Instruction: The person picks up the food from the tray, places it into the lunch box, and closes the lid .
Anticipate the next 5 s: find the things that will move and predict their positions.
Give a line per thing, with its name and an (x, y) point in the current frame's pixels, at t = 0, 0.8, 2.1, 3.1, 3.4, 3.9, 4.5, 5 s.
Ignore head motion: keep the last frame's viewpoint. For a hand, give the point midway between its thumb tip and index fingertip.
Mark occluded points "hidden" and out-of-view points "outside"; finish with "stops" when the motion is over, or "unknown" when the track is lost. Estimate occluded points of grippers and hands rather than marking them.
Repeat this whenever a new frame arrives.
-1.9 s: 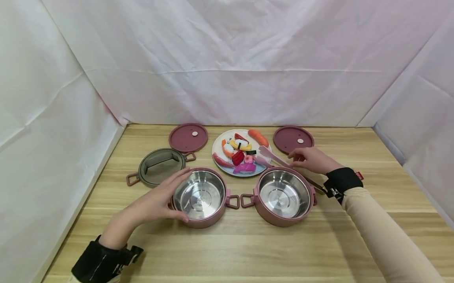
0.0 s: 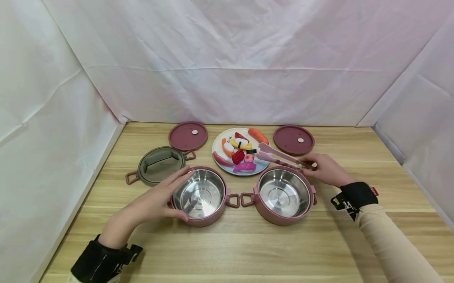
pink tongs: (284, 159) (282, 151) (278, 151) (271, 147) (256, 151) (227, 166) (219, 174) (219, 174)
black seaweed-wrapped toy sushi: (251, 151) (251, 151) (251, 149) (242, 144) (224, 152) (197, 171) (192, 183) (193, 182)
right hand: (301, 168) (302, 155) (298, 154) (295, 152) (281, 154) (254, 164) (240, 174) (241, 173)

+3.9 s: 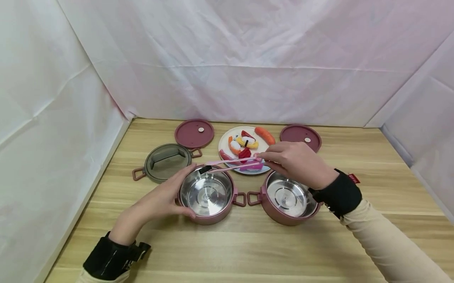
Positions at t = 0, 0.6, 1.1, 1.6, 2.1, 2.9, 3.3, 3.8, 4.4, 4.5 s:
pink tongs: (236, 164) (227, 173) (227, 172) (228, 169) (245, 150) (271, 154) (276, 160) stops
black seaweed-wrapped toy sushi: (205, 169) (200, 181) (201, 180) (205, 183) stops
right hand: (263, 163) (249, 173) (250, 172) (251, 171) (266, 155) (292, 158) (296, 164) (295, 165) stops

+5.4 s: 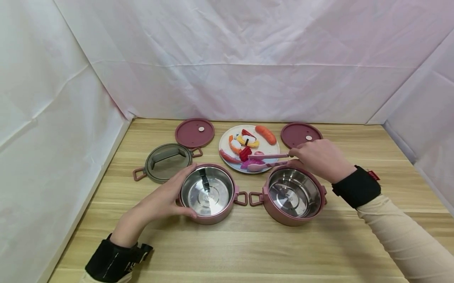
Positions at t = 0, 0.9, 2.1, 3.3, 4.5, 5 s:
pink tongs: (273, 160) (251, 165) (231, 184) (235, 169) (250, 152) (250, 154)
magenta toy sushi: (253, 164) (229, 168) (214, 190) (212, 193) stops
right hand: (293, 164) (277, 168) (253, 185) (258, 169) (268, 157) (267, 161)

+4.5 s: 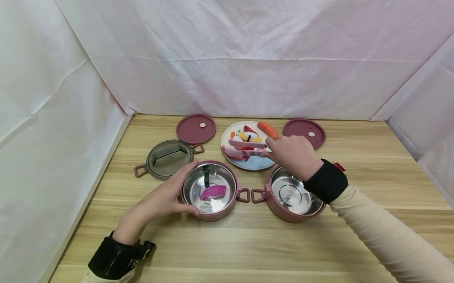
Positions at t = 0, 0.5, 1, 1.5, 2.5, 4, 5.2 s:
pink tongs: (253, 149) (253, 152) (253, 151) (254, 149) (247, 159) (230, 192) (233, 183)
long pink-red and white toy sushi: (231, 154) (231, 153) (231, 153) (232, 148) (217, 158) (204, 200) (207, 203)
right hand: (270, 154) (270, 158) (270, 159) (275, 155) (279, 168) (255, 194) (260, 187)

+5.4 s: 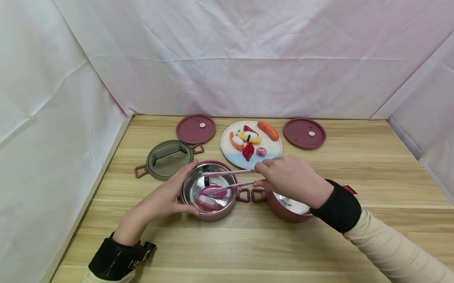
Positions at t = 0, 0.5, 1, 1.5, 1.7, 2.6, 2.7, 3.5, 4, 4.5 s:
pink tongs: (233, 179) (247, 161) (259, 150) (267, 151) (268, 152) (269, 154) (269, 154) (269, 154) (270, 151) (275, 150)
dark red toy meat piece: (248, 152) (248, 152) (248, 152) (248, 152) (250, 149) (250, 147) (250, 146) (251, 146) (253, 145) (256, 144)
small round pink toy food: (261, 152) (261, 152) (261, 152) (261, 152) (261, 152) (265, 153) (266, 153) (269, 156) stops
right hand: (261, 182) (270, 166) (280, 157) (289, 161) (289, 162) (289, 165) (288, 164) (290, 169) (289, 163) (297, 162)

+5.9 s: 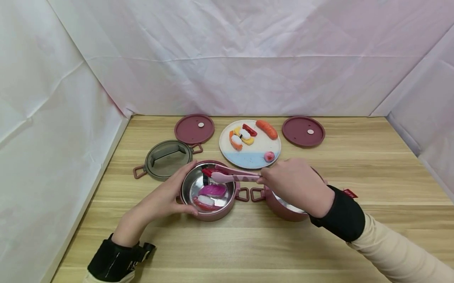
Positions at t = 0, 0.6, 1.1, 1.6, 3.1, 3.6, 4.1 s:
pink tongs: (240, 175) (233, 178) (234, 176) (239, 169) (295, 156) stops
right hand: (267, 185) (256, 186) (258, 184) (264, 180) (315, 175) stops

